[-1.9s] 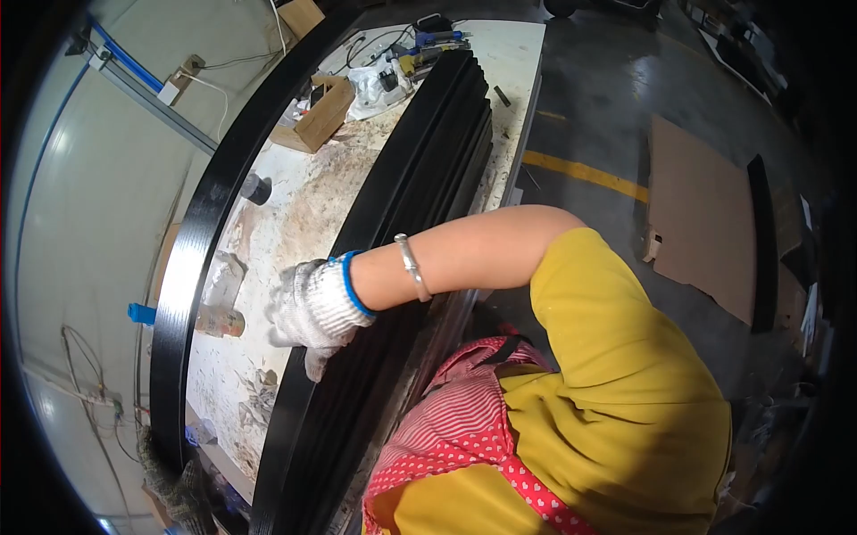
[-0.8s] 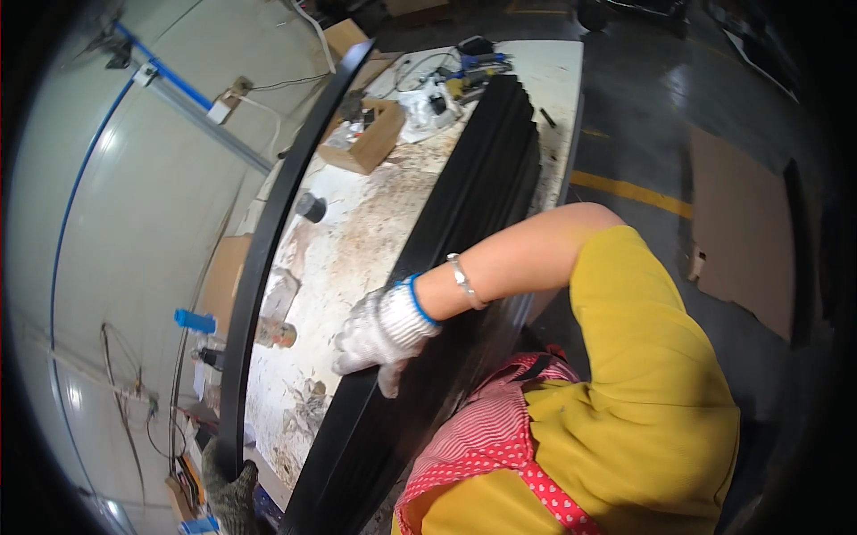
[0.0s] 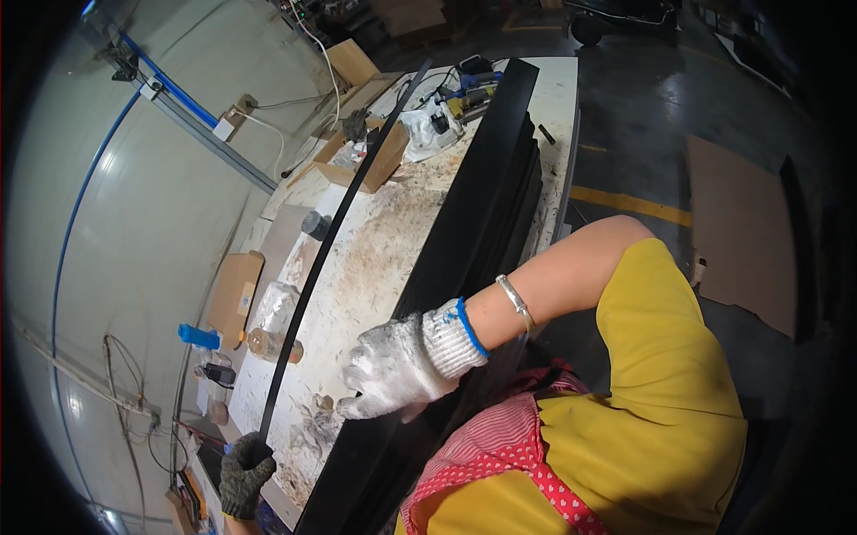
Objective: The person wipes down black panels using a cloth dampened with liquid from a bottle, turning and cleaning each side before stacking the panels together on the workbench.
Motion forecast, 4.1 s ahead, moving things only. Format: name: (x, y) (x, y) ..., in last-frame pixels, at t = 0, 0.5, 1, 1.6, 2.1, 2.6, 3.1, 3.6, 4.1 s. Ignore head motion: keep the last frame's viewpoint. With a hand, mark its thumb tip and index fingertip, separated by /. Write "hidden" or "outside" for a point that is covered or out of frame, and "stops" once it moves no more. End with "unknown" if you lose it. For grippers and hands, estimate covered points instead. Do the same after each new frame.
long black panel: (320, 257) (152, 360) (205, 410) (236, 380) (249, 348) (283, 400) (290, 347) (349, 403) (340, 402)
long black panel: (438, 274) (316, 385) (328, 417) (374, 348) stops
stained white cloth: (315, 425) (315, 425) (315, 425) (302, 433) (277, 376) (209, 380) (294, 221) (336, 266) (308, 368)
left hand: (274, 464)/(259, 438) (167, 482)/(139, 451) (230, 518)/(203, 503) outside outside/(285, 530) outside/(292, 521) outside outside outside
right hand: (405, 416)/(346, 401) (333, 383)/(287, 362) (341, 403)/(316, 387) (337, 427)/(327, 419) (292, 345)/(300, 332) (250, 372)/(237, 370) (281, 200)/(260, 199) (331, 245)/(317, 243) (327, 357)/(292, 354)

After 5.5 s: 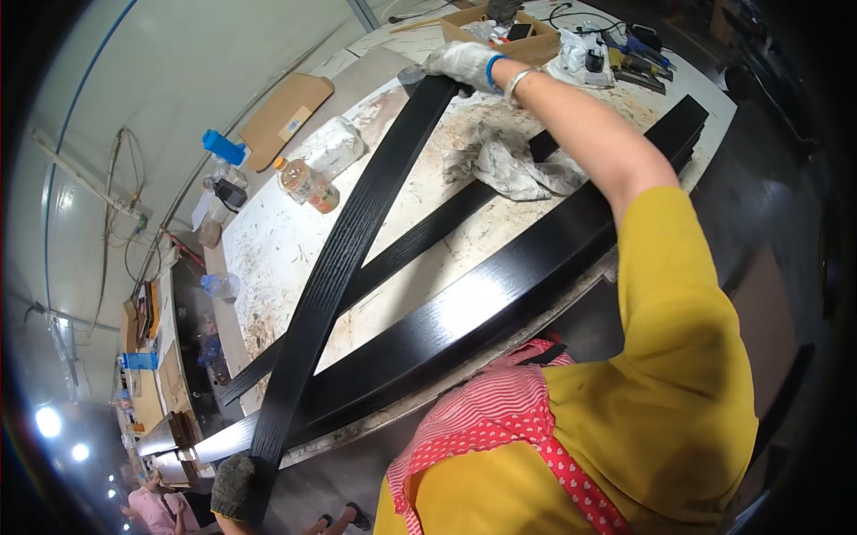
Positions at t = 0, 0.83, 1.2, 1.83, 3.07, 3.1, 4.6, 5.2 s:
long black panel: (344, 254) (558, 191) (387, 329) (467, 299) (467, 299) (467, 299) (467, 299) hidden
long black panel: (408, 247) (408, 247) (408, 247) (408, 247) (353, 236) (348, 235) (331, 284) (528, 202)
left hand: (254, 476)/(245, 459) (322, 393)/(286, 333) (403, 375)/(368, 309) (312, 264)/(294, 238) (307, 299)/(298, 250) (305, 298)/(295, 248) (375, 318)/(373, 292) (377, 396)/(336, 314)
right hand: (424, 68)/(435, 81) (679, 74)/(669, 65) (654, 168)/(618, 114) (630, 231)/(596, 158) (473, 149)/(433, 112) (479, 160)/(431, 119) (616, 113)/(611, 88) (578, 222)/(553, 158)

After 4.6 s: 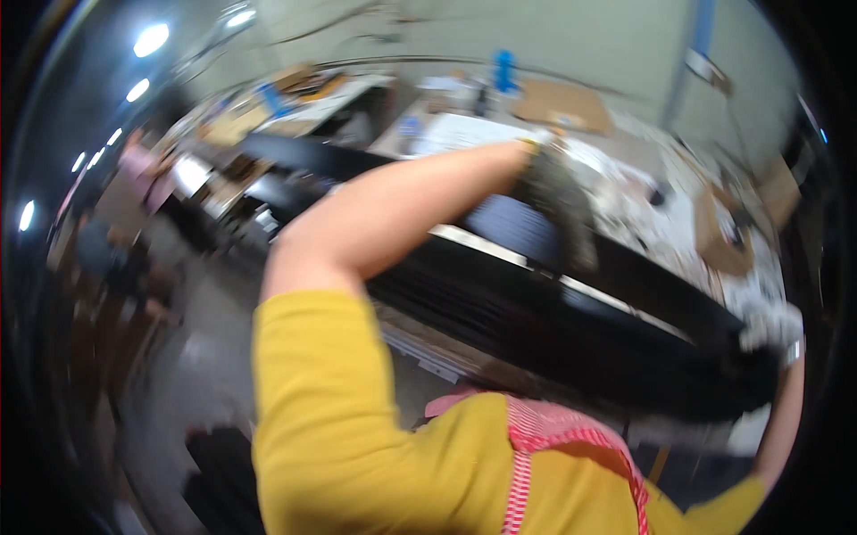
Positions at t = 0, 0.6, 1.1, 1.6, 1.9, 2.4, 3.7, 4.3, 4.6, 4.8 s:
long black panel: (516, 227) (675, 322) (659, 343) (596, 337) (596, 337) (596, 337) (575, 303) (565, 308) (574, 278) hidden
stained white cloth: (623, 203) (623, 203) (623, 203) (624, 248) (634, 257) (671, 303) hidden hidden hidden hidden
bundle of black panels: hidden hidden hidden (591, 351) (591, 351) (591, 351) (576, 317) (568, 315) (578, 280) (579, 241)
left hand: (571, 267)/(565, 258) (515, 304)/(549, 239) (516, 322)/(551, 263) (503, 330)/(537, 272) (549, 342)/(569, 285) (539, 331)/(560, 281) (517, 314)/(539, 262) (531, 321)/(553, 272) (545, 284)/(566, 238) (554, 258)/(569, 223)
right hand: (738, 339)/(748, 325) (684, 353)/(700, 313) (667, 383)/(690, 340) (658, 271)/(656, 229) (617, 267)/(601, 225) (690, 275)/(685, 262) (674, 370)/(670, 311) (647, 347)/(624, 303) (634, 308)/(614, 271) (626, 278)/(608, 235)

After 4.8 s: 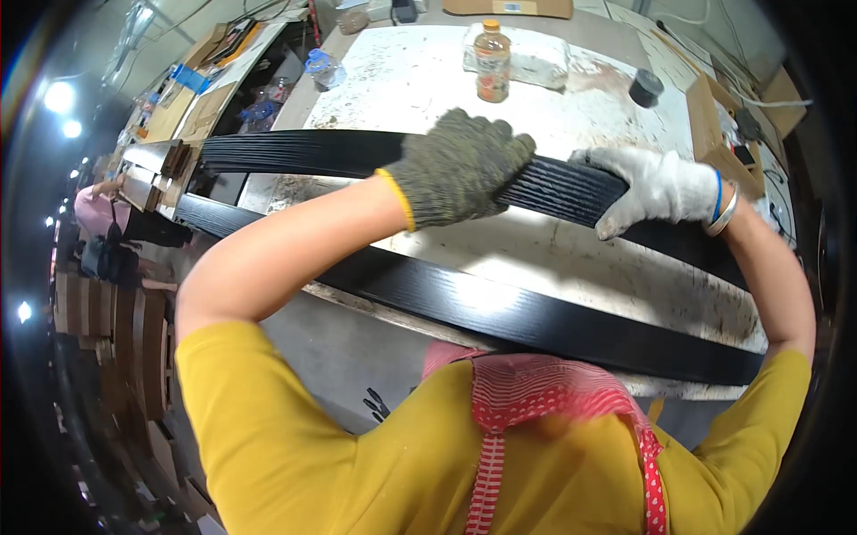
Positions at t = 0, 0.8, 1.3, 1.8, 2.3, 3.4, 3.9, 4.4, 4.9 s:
bundle of black panels: (529, 181) (519, 215) (531, 167) (510, 142) stops
bundle of black panels: (482, 302) (482, 302) (482, 302) (482, 302) (464, 256) (495, 196) (510, 181) (501, 161) (501, 161)
bundle of black panels: hidden hidden hidden hidden hidden (487, 329) (487, 329) (487, 329) (461, 320)
left hand: (497, 206)/(513, 153) (482, 211)/(490, 183) (505, 166)/(520, 121) (429, 318)/(466, 246) (434, 295)/(456, 245) (447, 199)/(464, 169) (458, 167)/(482, 126) (406, 335)/(455, 250) (415, 324)/(444, 268)
right hand: (600, 239)/(575, 166) (562, 237)/(558, 187) (569, 189)/(565, 144) (568, 265)/(546, 249) (542, 299)/(528, 236) (520, 224)/(520, 177) (537, 198)/(544, 139) (496, 228)/(503, 188) (491, 339)/(488, 288)

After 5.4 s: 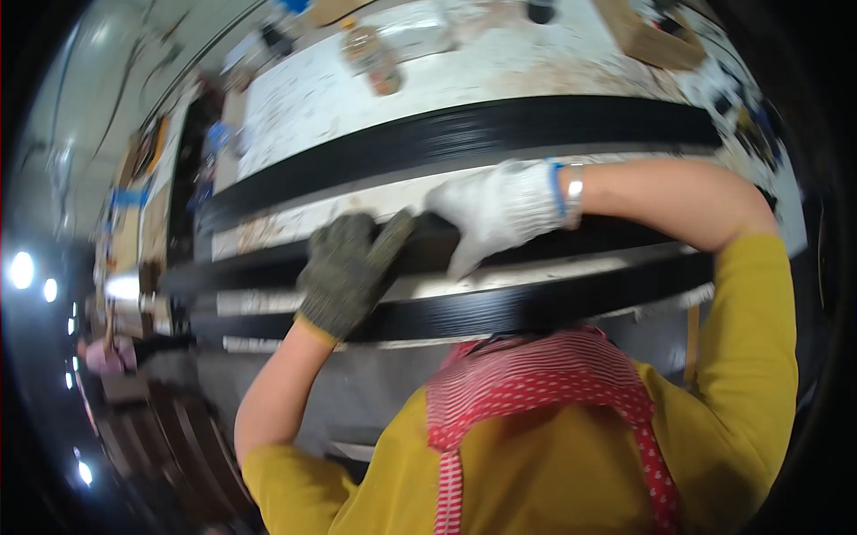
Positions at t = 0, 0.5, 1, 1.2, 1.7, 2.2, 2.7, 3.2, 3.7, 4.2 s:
bundle of black panels: (426, 250) (462, 201) (461, 164) (450, 159) stops
bundle of black panels: (455, 316) (455, 316) (455, 316) (455, 316) (475, 285) (471, 210) (450, 184) (467, 190) stops
bundle of black panels: hidden hidden hidden hidden hidden (431, 315) (431, 315) (460, 311) (500, 293) (514, 236)
left hand: (390, 262)/(411, 215) (413, 233)/(407, 191) (414, 241)/(386, 183) (409, 334)/(394, 266) (410, 331)/(417, 287) (409, 250)/(405, 214) (407, 237)/(395, 193) (390, 331)/(396, 296) (391, 326)/(388, 289) (380, 281)/(368, 248)
right hand: (466, 281)/(455, 219) (469, 221)/(448, 177) (484, 207)/(462, 160) (492, 296)/(479, 245) (501, 332)/(486, 272) (483, 254)/(466, 202) (485, 222)/(453, 193) (490, 335)/(487, 289) (483, 325)/(481, 289) (464, 259)/(454, 233)

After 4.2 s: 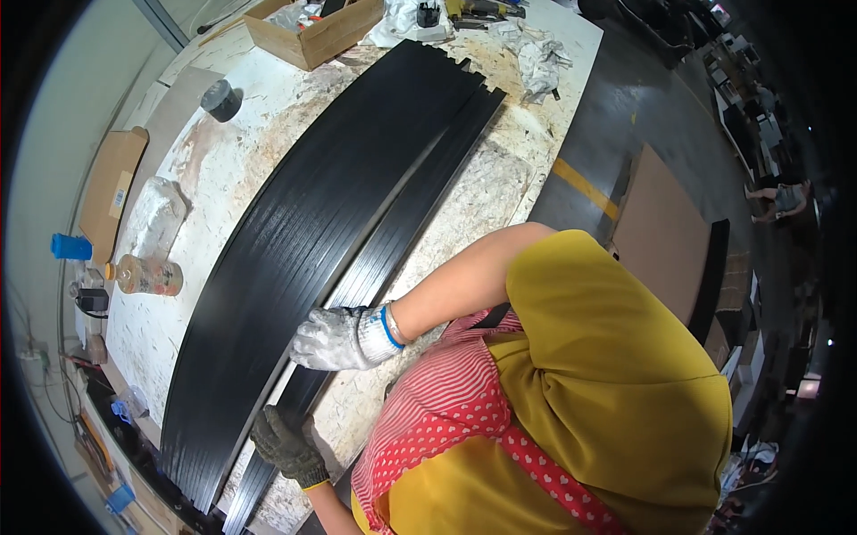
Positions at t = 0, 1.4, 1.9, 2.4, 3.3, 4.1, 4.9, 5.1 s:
bundle of black panels: (356, 294) (294, 384) stops
left hand: (300, 419)/(265, 409) (221, 528)/(214, 522) (199, 504)/(199, 489) (194, 490)/(188, 476) (162, 460)/(161, 451) (214, 336)/(186, 315) (196, 319)/(184, 316) (198, 320)/(186, 318)
right hand: (324, 359)/(299, 351) (346, 242)/(320, 228) (312, 273)/(287, 255) (319, 271)/(293, 250) (305, 307)/(284, 277) (277, 333)/(269, 289) (537, 62)/(555, 57) (556, 31)/(557, 33)

